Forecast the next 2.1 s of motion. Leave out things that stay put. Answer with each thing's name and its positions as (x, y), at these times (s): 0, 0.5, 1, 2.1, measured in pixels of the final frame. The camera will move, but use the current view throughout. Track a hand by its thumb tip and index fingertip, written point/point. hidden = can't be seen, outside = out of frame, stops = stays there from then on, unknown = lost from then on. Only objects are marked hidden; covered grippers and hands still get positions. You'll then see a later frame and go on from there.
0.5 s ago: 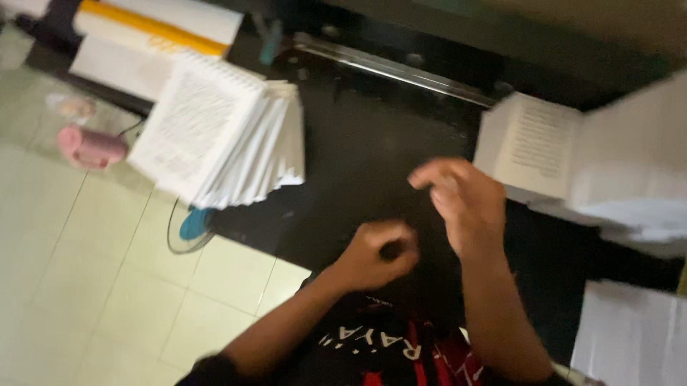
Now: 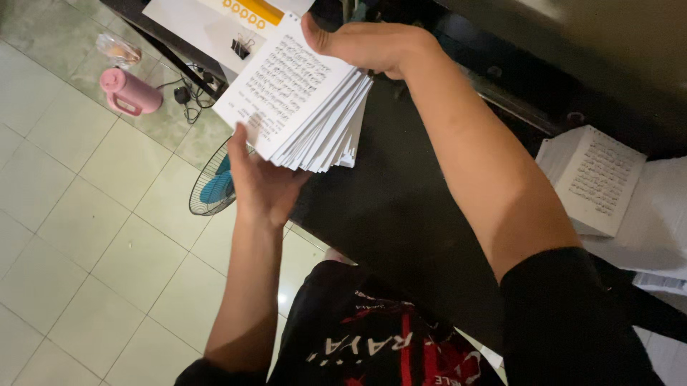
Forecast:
stack of printed punched pages: (288, 94) (288, 96) (283, 116) (489, 249)
left hand: (242, 137)/(285, 126) (276, 134)/(285, 115) (270, 170)/(274, 143) (438, 270)/(469, 201)
right hand: (304, 28)/(310, 90) (307, 79)/(311, 79) (334, 85)/(331, 77) (477, 301)/(549, 261)

